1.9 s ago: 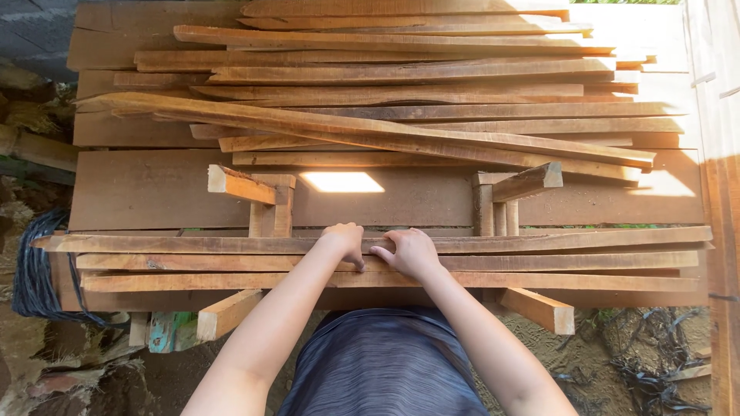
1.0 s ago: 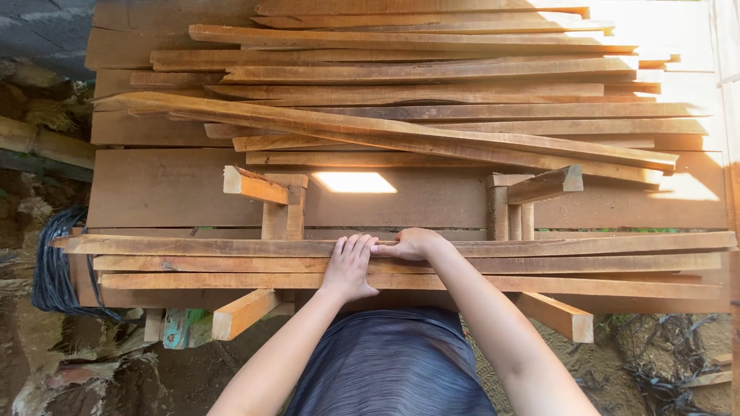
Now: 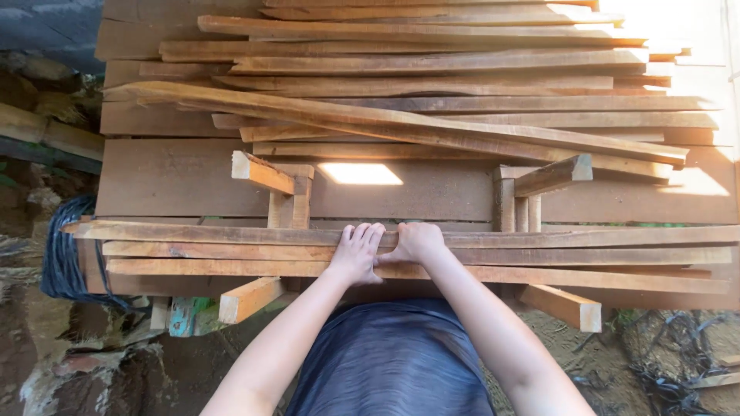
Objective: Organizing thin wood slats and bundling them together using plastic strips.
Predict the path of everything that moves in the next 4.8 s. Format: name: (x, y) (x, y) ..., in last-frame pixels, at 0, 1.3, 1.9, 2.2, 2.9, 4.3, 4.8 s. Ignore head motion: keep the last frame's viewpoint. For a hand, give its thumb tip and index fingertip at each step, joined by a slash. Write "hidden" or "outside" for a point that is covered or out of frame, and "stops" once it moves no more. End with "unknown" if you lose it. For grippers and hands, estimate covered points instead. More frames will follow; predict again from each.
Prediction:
long thin wood slat with dark face: (405, 239) (409, 230) (412, 237) (406, 234) (398, 240) (389, 242) (389, 242)
wood slat with dark knot: (414, 255) (414, 247) (416, 252) (417, 249) (406, 259) (397, 258) (397, 258)
light orange wood slat: (414, 272) (414, 264) (418, 268) (419, 265) (408, 270) (397, 275) (397, 275)
left hand: (378, 279)/(382, 228) (445, 271)/(437, 221) (444, 277)/(434, 233) (423, 277)/(434, 224) (420, 276)/(429, 225) (497, 278)/(483, 234) (496, 276)/(482, 232)
right hand: (377, 263)/(405, 241) (461, 272)/(454, 282) (485, 247)/(472, 245) (486, 242)/(473, 248) (457, 284)/(463, 231) (570, 264)/(588, 231) (566, 260)/(584, 229)

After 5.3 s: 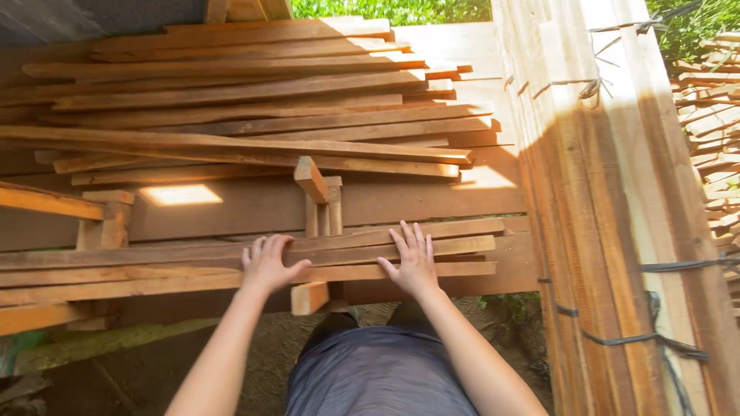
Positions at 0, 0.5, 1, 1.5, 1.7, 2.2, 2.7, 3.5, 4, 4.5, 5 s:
wood slat with pointed tip: hidden hidden hidden hidden hidden (244, 251) (244, 251) (244, 251) (244, 251) (244, 251) (268, 247)
wood slat with dark knot: (214, 267) (214, 267) (214, 267) (226, 268) (225, 270) (236, 267) (225, 265) (212, 266) stops
left hand: (307, 262)/(292, 240) (398, 259)/(379, 214) (414, 288)/(411, 233) (435, 288)/(414, 229) (436, 282)/(412, 229) (435, 277)/(410, 229) (432, 283)/(412, 232) (414, 286)/(408, 231) stops
right hand: (379, 262)/(391, 232) (489, 246)/(502, 229) (491, 240)/(498, 229) (472, 247)/(476, 230) (464, 247)/(469, 233) (477, 236)/(482, 228) (458, 253)/(459, 250) (465, 277)/(462, 267) (480, 273)/(476, 264) (470, 261)/(464, 246) (516, 234)/(511, 234)

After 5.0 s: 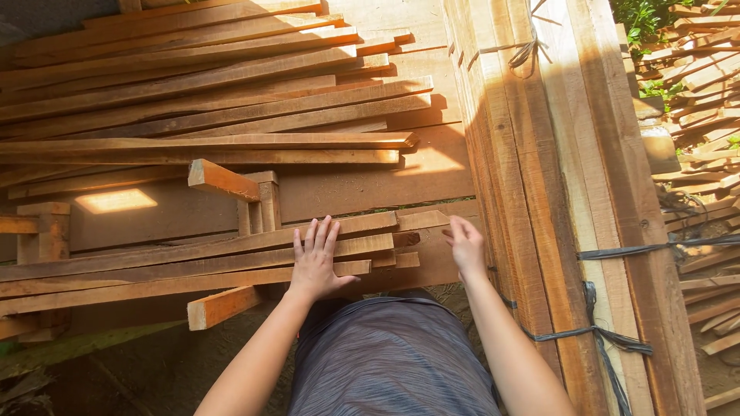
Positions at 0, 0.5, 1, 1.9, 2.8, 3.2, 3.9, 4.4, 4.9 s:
long thin wood slat with dark face: (106, 263) (98, 244) (92, 230) (117, 231) (117, 222) (99, 232) stops
wood slat with pointed tip: (153, 261) (132, 255) (125, 242) (147, 241) (140, 237) (130, 243) stops
left hand: (353, 281)/(337, 223) (349, 249)/(320, 211) (355, 234)/(340, 211) (384, 233)/(379, 234) (390, 222)/(384, 219) (353, 214)/(354, 210) (363, 257)/(355, 225) (361, 261)/(353, 225) (368, 259)/(363, 226)
right hand: (453, 219)/(453, 218) (407, 229)/(402, 222) (383, 229)/(378, 226) (415, 203)/(388, 221) (408, 207)/(401, 230) (408, 220)/(405, 226) (384, 245)/(387, 241) (382, 270)/(380, 230) (397, 265)/(395, 233)

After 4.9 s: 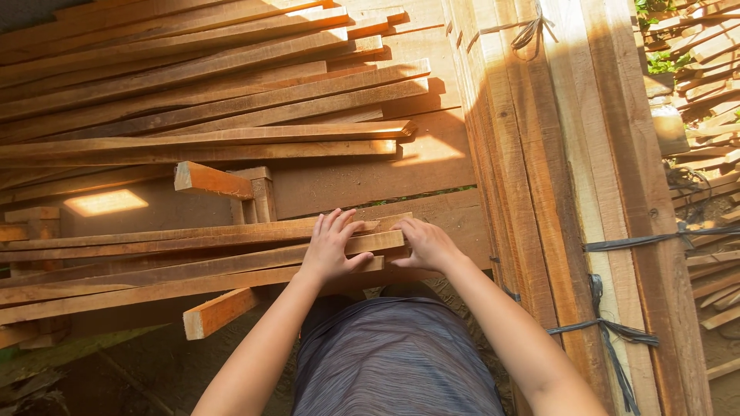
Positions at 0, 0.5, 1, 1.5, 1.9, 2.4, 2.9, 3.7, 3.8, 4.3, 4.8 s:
wood slat with dark knot: (141, 277) (160, 275) (149, 278) (143, 274) (143, 274) (143, 274) (143, 274) (143, 274) (140, 274) (159, 269) (161, 268)
light orange wood slat: (129, 296) (145, 294) (143, 289) stops
left hand: (370, 258)/(364, 224) (380, 256)/(375, 233) (381, 253)/(375, 236) (380, 255)/(365, 220) (381, 274)/(367, 233) (373, 271)/(363, 232) (373, 272)/(364, 232) (375, 251)/(369, 234) (375, 248)/(370, 231) (400, 248)/(393, 232) (397, 268)/(388, 242)
right hand: (400, 262)/(397, 230) (436, 245)/(427, 231) (431, 209)/(429, 207) (400, 195)/(395, 212) (403, 205)/(396, 214) (428, 195)/(415, 205) (414, 205)/(410, 215) (423, 202)/(406, 215) (411, 209)/(406, 216) (415, 207)/(402, 215) (417, 200)/(403, 207)

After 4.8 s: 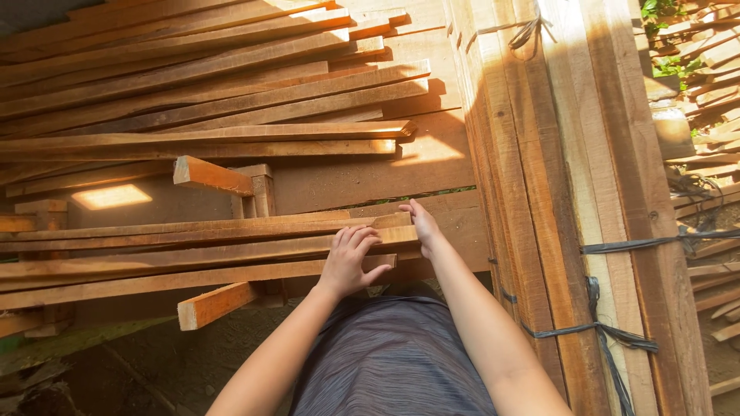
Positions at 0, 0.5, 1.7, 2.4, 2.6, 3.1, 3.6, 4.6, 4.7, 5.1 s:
wood slat with dark knot: (156, 258) (156, 251) (157, 250) (135, 250) (151, 246) (172, 251) stops
light orange wood slat: (139, 283) (139, 283) (139, 283) (139, 283) (139, 283) (147, 270) stops
left hand: (390, 266)/(381, 240) (382, 260)/(371, 246) (396, 251)/(388, 239) (194, 235)/(194, 220) (162, 252)/(161, 238) (146, 299)/(139, 277) (139, 304)/(132, 268) (132, 271)/(128, 252) (130, 269)/(128, 252) (122, 269)/(129, 249)
right hand: (414, 199)/(400, 206) (421, 196)/(400, 205) (421, 201)/(419, 200) (222, 227)/(232, 213) (172, 227)/(194, 208) (161, 295)/(162, 273) (168, 304)/(153, 271) (167, 265)/(166, 251) stops

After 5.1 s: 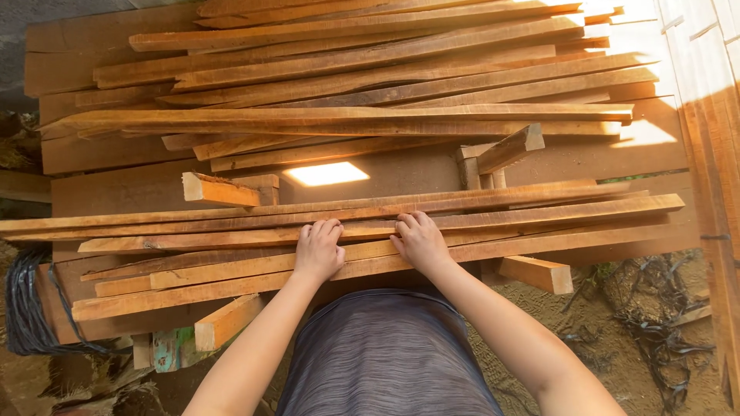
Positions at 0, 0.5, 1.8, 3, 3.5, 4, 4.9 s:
long thin wood slat with dark face: (289, 208) (289, 208) (289, 208) (307, 202) stops
wood slat with pointed tip: (318, 216) (318, 216) (318, 216) (318, 216) (313, 227) (322, 232) (323, 242)
wood slat with dark knot: (379, 229) (365, 239) (368, 252) stops
left hand: (335, 247)/(341, 227) (347, 252)/(346, 234) (356, 266)/(345, 246) (357, 203)/(347, 197) (326, 229)/(319, 221) (327, 241)/(316, 227) (343, 238)/(334, 234)
right hand: (393, 238)/(398, 226) (394, 247)/(394, 229) (372, 245)/(379, 231) (401, 198)/(414, 187) (372, 222)/(384, 213) (370, 234)/(377, 219) (377, 232)/(382, 224)

